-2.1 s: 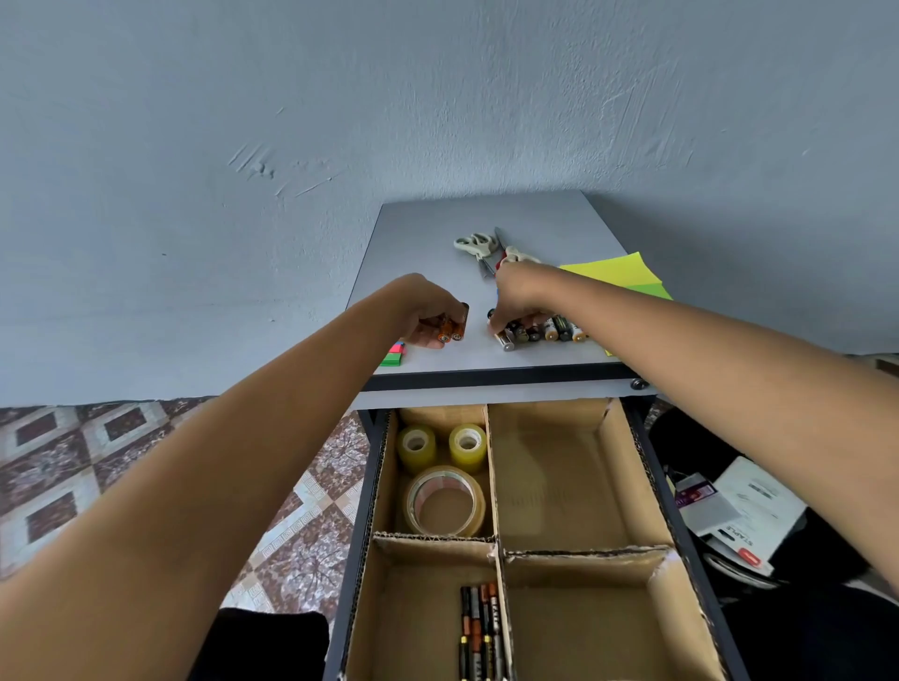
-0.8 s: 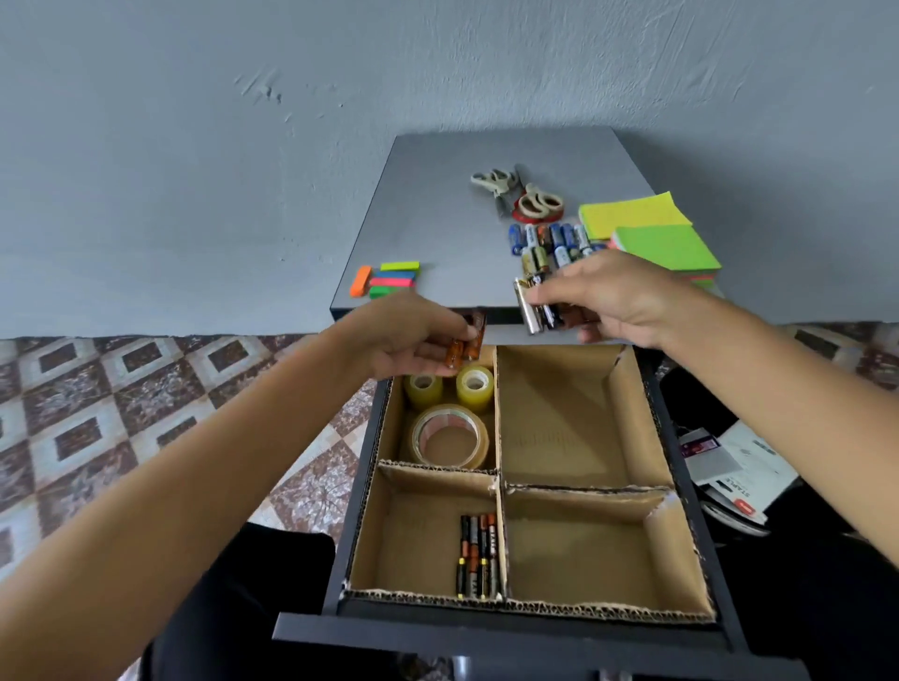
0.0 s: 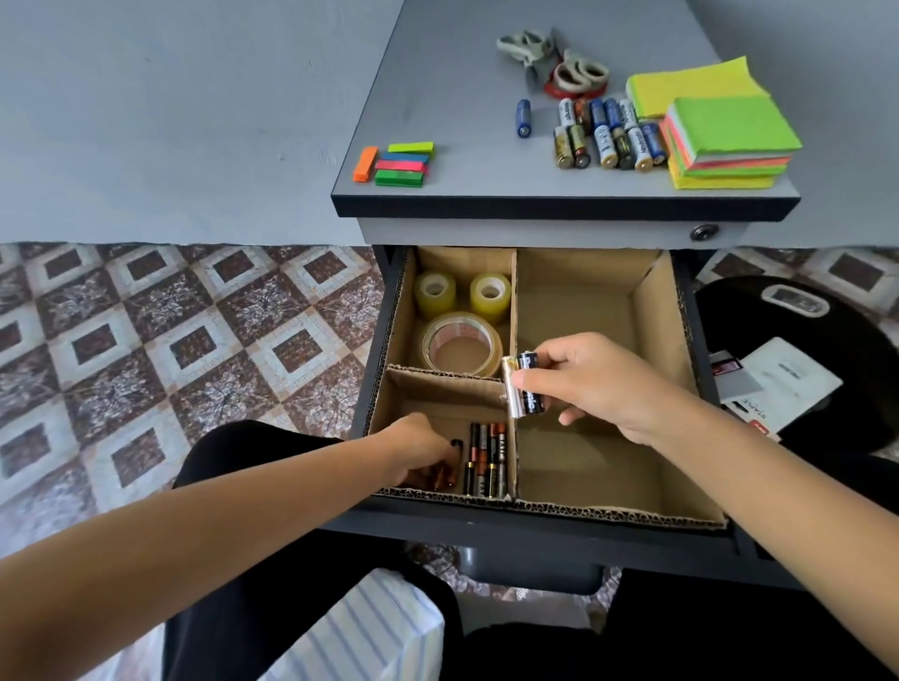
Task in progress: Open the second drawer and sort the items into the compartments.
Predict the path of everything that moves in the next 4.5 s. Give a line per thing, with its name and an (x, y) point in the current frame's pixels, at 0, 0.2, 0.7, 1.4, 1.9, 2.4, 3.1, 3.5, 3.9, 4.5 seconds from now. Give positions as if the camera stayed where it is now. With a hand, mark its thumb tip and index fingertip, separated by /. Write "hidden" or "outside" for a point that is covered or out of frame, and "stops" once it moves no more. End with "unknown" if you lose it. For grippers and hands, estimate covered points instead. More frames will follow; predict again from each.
bunch of black and metallic batteries: (523, 385) (521, 385) (516, 383) (435, 430) (419, 461) (429, 468) (430, 473) (430, 471) (433, 464) (433, 464)
left hand: (454, 466)/(449, 463) (450, 452)/(443, 463) (442, 450)/(455, 453) (370, 310)/(379, 293) (394, 332)/(383, 299) (394, 333)/(382, 299) (394, 334)/(381, 300) (394, 334)/(382, 299) (399, 293)/(388, 261) (520, 87)/(516, 93)
right hand: (507, 374)/(511, 387) (506, 376)/(507, 387) (502, 373)/(504, 382) (422, 428)/(412, 412) (407, 462)/(407, 449) (433, 430)/(443, 441) (424, 442)/(409, 461) (423, 443)/(399, 439) (478, 333)/(454, 326) (628, 100)/(614, 105)

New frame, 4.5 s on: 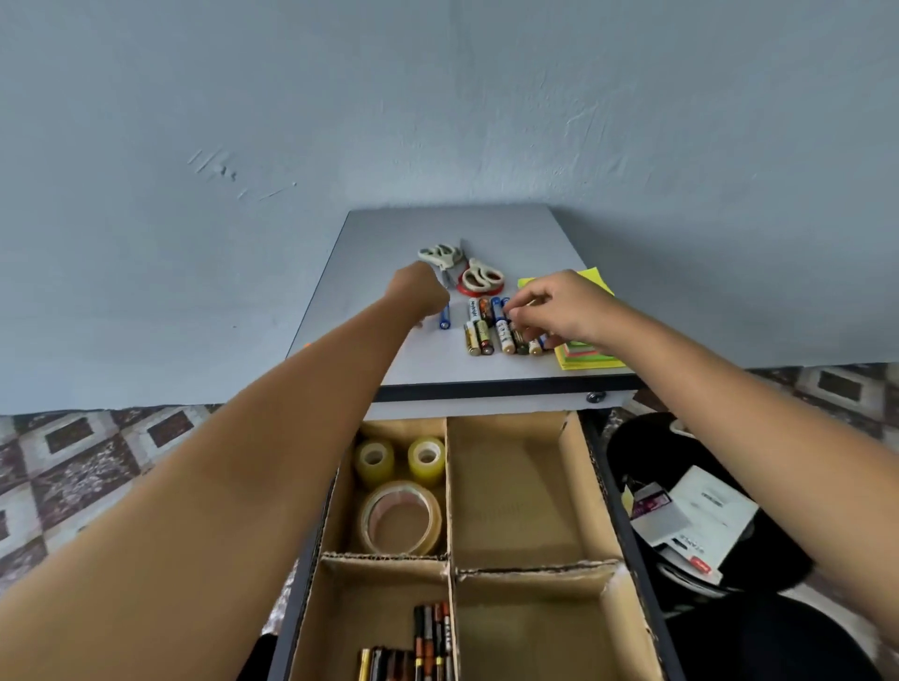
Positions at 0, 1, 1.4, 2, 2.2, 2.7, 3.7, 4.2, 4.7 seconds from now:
pair of blue and gold-black batteries: (445, 317) (413, 318) (393, 313) (463, 344) (479, 346) (441, 356) (411, 330) (396, 390) (387, 627)
pair of white and gold batteries: (472, 327) (438, 342) (437, 349) (515, 300) (521, 302) (478, 310) (467, 324) (462, 355) (456, 561)
left hand: (433, 295)/(430, 299) (423, 305)/(415, 305) (406, 298)/(395, 301) (474, 336)/(455, 330) (492, 339)/(468, 329) (455, 345)/(437, 340) (420, 323)/(409, 328) (406, 380)/(404, 383) (396, 618)/(396, 622)
right hand: (511, 313)/(502, 314) (437, 332)/(477, 330) (431, 338)/(451, 330) (503, 301)/(512, 295) (506, 306)/(518, 296) (470, 304)/(487, 294) (455, 317)/(468, 309) (447, 357)/(464, 351) (442, 569)/(443, 579)

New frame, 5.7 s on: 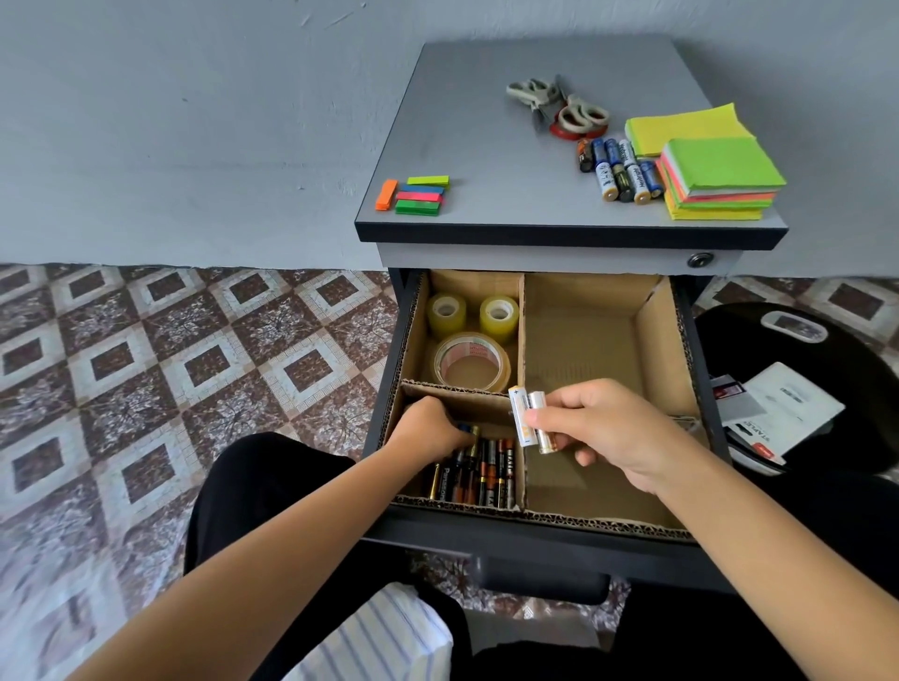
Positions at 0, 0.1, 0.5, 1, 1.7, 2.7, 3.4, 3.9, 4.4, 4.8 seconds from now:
pair of white and gold batteries: (531, 418) (529, 419) (520, 420) (447, 437) (446, 437) (433, 442) (438, 447) (438, 436) (438, 439) (441, 447)
left hand: (472, 437)/(459, 437) (473, 436)/(457, 435) (471, 426)/(459, 428) (392, 361)/(399, 353) (414, 358)/(400, 323) stops
right hand: (521, 416)/(515, 419) (521, 417)/(515, 420) (511, 419)/(506, 424) (439, 429)/(446, 448) (438, 434)/(454, 440) (435, 431)/(427, 428) (446, 447)/(420, 431) (443, 458)/(417, 473) (449, 449)/(420, 434) (444, 441)/(422, 423)

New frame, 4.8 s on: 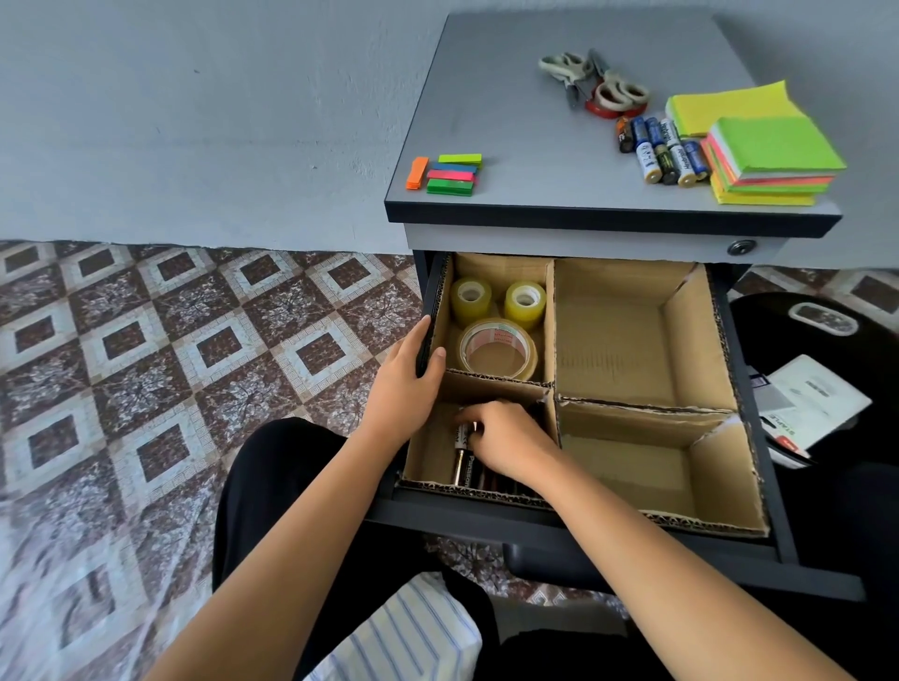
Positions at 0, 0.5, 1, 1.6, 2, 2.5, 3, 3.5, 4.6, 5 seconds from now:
pair of white batteries: (664, 164) (664, 164) (664, 164) (628, 191) (606, 181) (619, 157) (672, 177) (627, 187) (592, 188) (545, 205)
pair of blue and dark batteries: (681, 163) (681, 163) (681, 163) (681, 163) (668, 169) (708, 92) (740, 113) (712, 151) (683, 171) (631, 175)
left hand: (441, 345)/(427, 308) (451, 306)/(438, 274) (627, 132)/(616, 154) (638, 166)/(623, 169) (610, 153)/(599, 162) (626, 146)/(624, 147) (685, 161)/(671, 151) (642, 175)/(633, 170) (606, 180)/(587, 181) (553, 207)/(551, 206)
right hand: (470, 428)/(447, 410) (554, 348)/(544, 349) (737, 160)/(734, 166) (700, 130)/(695, 150) (637, 150)/(683, 127) (688, 99)/(715, 96) (707, 120)/(739, 114) (693, 138)/(729, 126) (655, 175)/(690, 151) (611, 193)/(615, 198)

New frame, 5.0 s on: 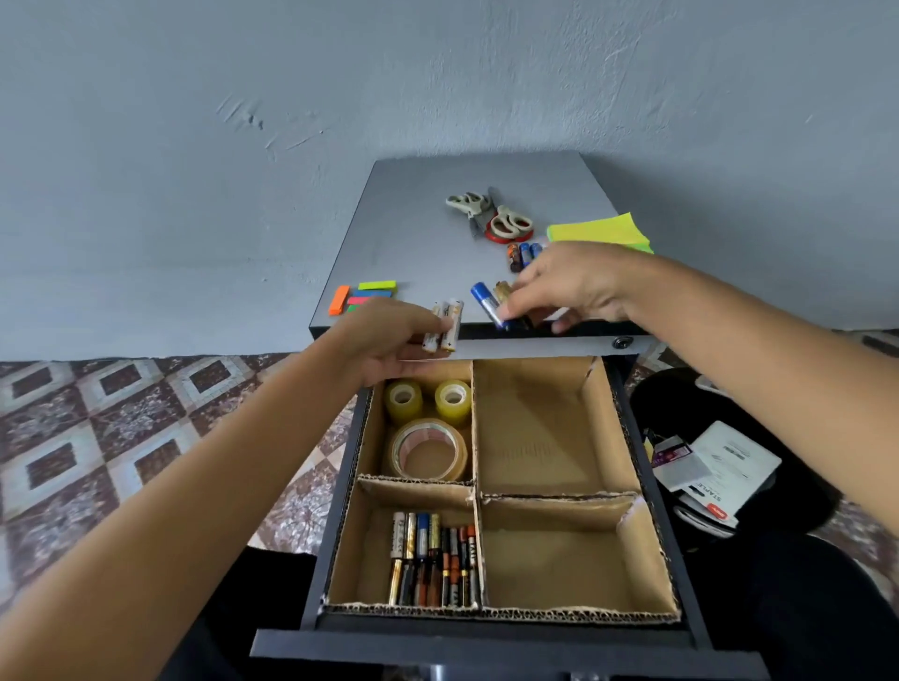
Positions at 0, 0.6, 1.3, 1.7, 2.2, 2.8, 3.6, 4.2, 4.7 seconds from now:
pair of white batteries: (444, 324) (351, 467) (352, 469) (354, 468) (377, 489) (383, 512) (379, 536) (380, 527) (380, 528)
pair of blue and dark batteries: (499, 305) (386, 561) (373, 576) stops
left hand: (451, 325)/(449, 325) (362, 462)/(360, 467) (365, 462)/(363, 468) (366, 461)/(363, 468) (386, 481)/(395, 489) (387, 501)/(395, 507) (364, 432)/(357, 402) stops
right hand: (492, 315)/(498, 317) (381, 568)/(393, 549) (389, 561)/(382, 551) (380, 577)/(378, 556) (393, 469)/(380, 484) (382, 492)/(377, 496) (369, 510)/(378, 513) (397, 513)/(394, 498) (385, 519)/(381, 518)

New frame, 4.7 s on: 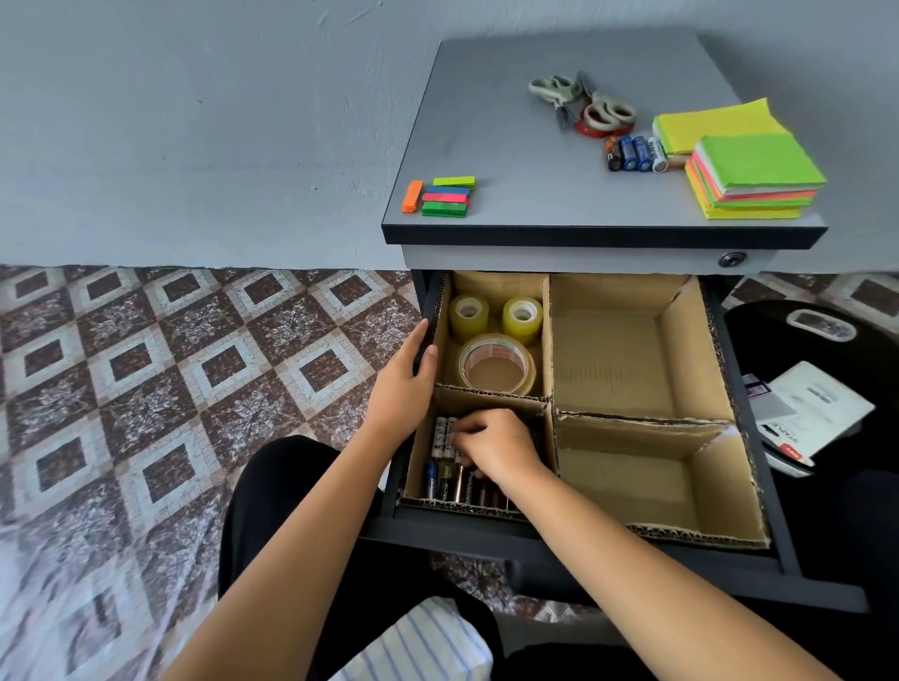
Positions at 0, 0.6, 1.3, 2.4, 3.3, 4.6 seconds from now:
pair of copper-black and blue batteries: (621, 153) (621, 153) (619, 152) (578, 148) (591, 168) (535, 274)
pair of white and blue batteries: (650, 153) (650, 153) (650, 153) (660, 139) (664, 147) (636, 237)
left hand: (434, 345)/(426, 316) (565, 170)/(570, 151) (599, 144)/(596, 146) (599, 137)/(590, 127) (606, 164)/(593, 144) (550, 274)/(547, 276)
right hand: (452, 430)/(446, 429) (644, 187)/(642, 189) (672, 111)/(667, 124) (635, 109)/(666, 98) (644, 137)/(676, 122) (616, 232)/(624, 237)

